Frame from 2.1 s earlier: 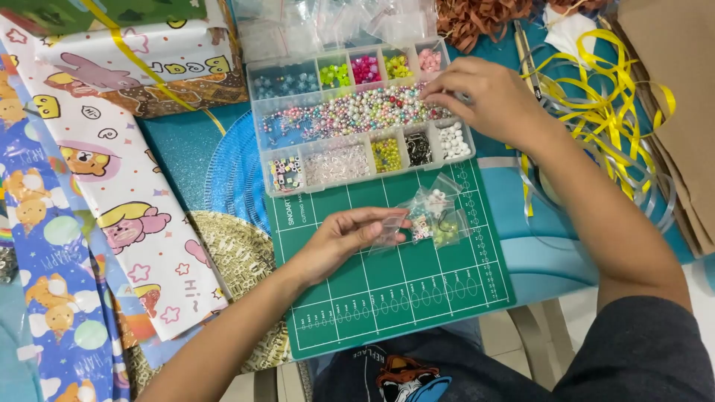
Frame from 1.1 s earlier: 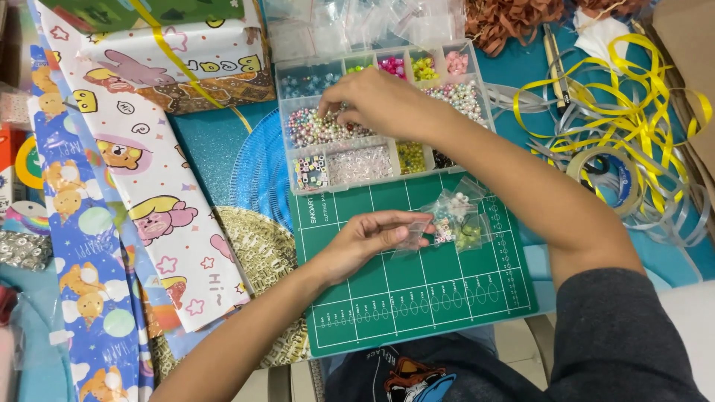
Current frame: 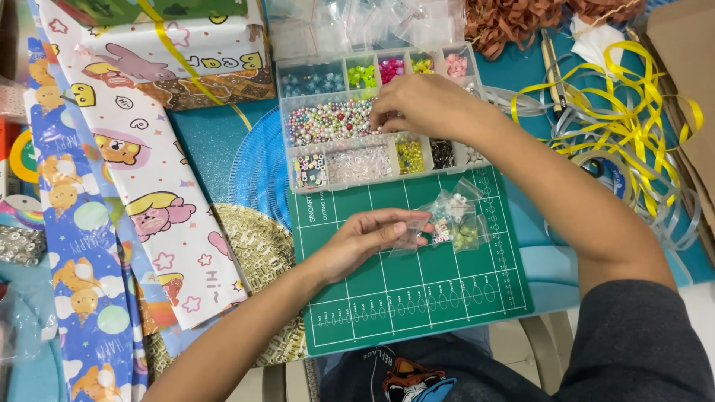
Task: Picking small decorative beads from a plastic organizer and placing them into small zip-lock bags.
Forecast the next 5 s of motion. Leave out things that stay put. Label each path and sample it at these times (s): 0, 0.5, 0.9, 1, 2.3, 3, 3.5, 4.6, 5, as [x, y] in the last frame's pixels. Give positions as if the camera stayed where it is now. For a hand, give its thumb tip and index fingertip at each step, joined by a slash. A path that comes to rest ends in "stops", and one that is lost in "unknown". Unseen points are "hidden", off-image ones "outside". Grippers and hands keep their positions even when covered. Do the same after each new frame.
small clear zip-lock bag with pink beads: [410, 233] [409, 234] [409, 230] [411, 226] [418, 212] stops
left hand: [405, 229]/[430, 216] [405, 227]/[431, 216] [404, 218]/[427, 212] [406, 217]/[428, 209] [410, 194]/[437, 193] stops
right hand: [383, 133]/[377, 127] [381, 133]/[379, 126] [424, 196]/[421, 189] [426, 204]/[422, 198] [411, 124]/[417, 111] [424, 128]/[416, 120] [440, 189]/[434, 184] [441, 102]/[439, 98] [411, 111]/[410, 106]

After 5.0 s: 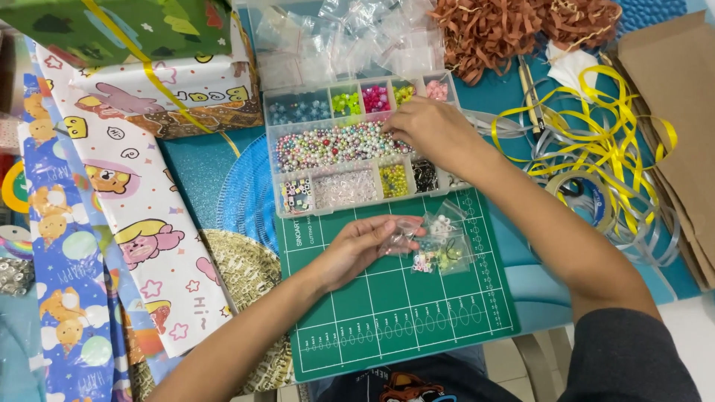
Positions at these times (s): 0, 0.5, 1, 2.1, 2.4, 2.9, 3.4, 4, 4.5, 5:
right hand: [393, 138]/[392, 133] [393, 142]/[388, 131] [389, 138]/[391, 132] [406, 183]/[400, 172] [418, 210]/[407, 205] [419, 218]/[406, 209] [421, 218]/[412, 202] [425, 216]/[413, 203] [449, 260]/[448, 312] [430, 141]/[428, 141]

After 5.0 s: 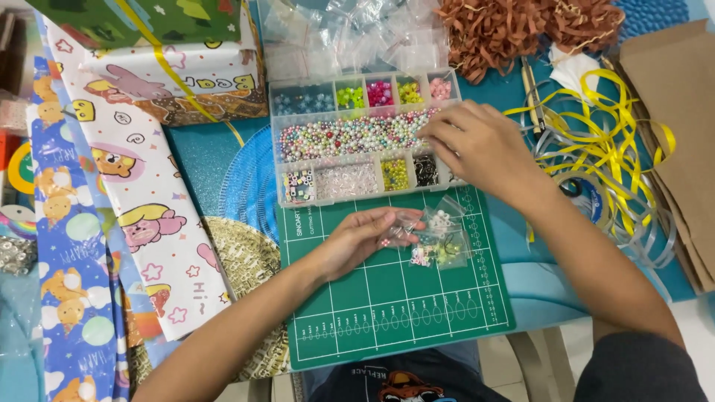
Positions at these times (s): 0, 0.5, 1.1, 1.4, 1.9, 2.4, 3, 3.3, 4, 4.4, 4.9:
right hand: [430, 136]/[429, 136] [428, 91]/[411, 110] [419, 115]/[420, 117] [427, 95]/[409, 111] [404, 100]/[411, 113] [395, 109]/[408, 115] [399, 118]/[407, 109] [410, 188]/[408, 182] [415, 209]/[408, 203] [415, 206]/[398, 200] [459, 179]/[451, 179]

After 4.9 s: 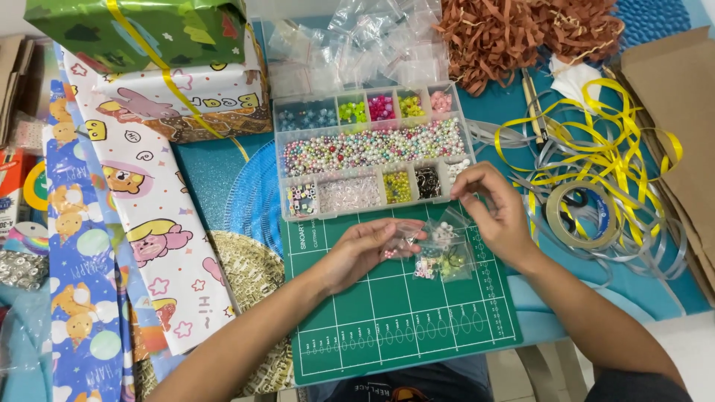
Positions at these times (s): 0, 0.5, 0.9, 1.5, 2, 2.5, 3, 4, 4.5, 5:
right hand: [461, 191]/[453, 192] [466, 189]/[467, 187] [465, 191]/[465, 191] [470, 198]/[468, 201] [466, 199]/[457, 204] [466, 203]/[458, 206] [455, 195]/[441, 202] [310, 161]/[323, 151] [289, 148]/[295, 153] [291, 153]/[302, 158]

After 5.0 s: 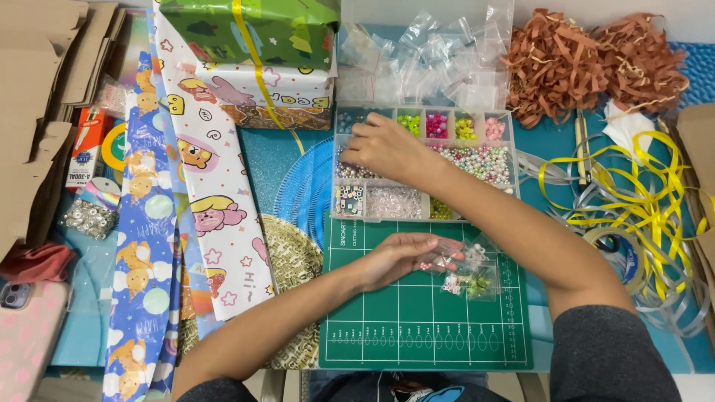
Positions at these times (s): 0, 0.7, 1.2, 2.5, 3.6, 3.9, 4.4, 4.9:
small clear zip-lock bag with pink beads: [441, 256] [441, 256] [441, 255] [440, 256] [440, 254] [439, 252] [446, 248] [433, 243]
left hand: [438, 239]/[462, 245] [438, 240]/[461, 246] [438, 239]/[461, 244] [435, 239]/[460, 245] [438, 238]/[462, 242] [435, 235]/[459, 239] [440, 231]/[464, 234] [429, 228]/[451, 230]
right hand: [349, 153]/[358, 159] [370, 162]/[377, 156] [372, 174]/[376, 169] [370, 167]/[367, 163] [373, 158]/[369, 159] [388, 166]/[381, 160] [459, 191]/[454, 180] [462, 207]/[460, 199]

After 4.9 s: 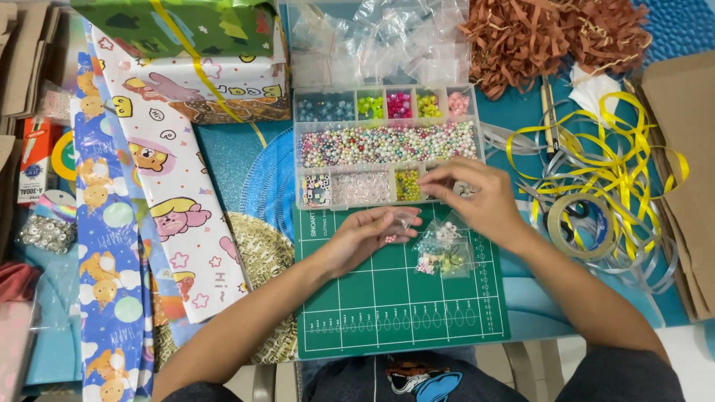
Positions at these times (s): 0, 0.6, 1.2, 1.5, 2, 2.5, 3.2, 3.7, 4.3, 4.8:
right hand: [422, 188]/[420, 180] [419, 210]/[406, 206] [418, 212]/[408, 197] [418, 213]/[408, 194] [433, 207]/[421, 202] [440, 199]/[425, 201] [434, 203]/[422, 204] [434, 199]/[423, 199] [362, 128]/[345, 134] [353, 121]/[355, 126]

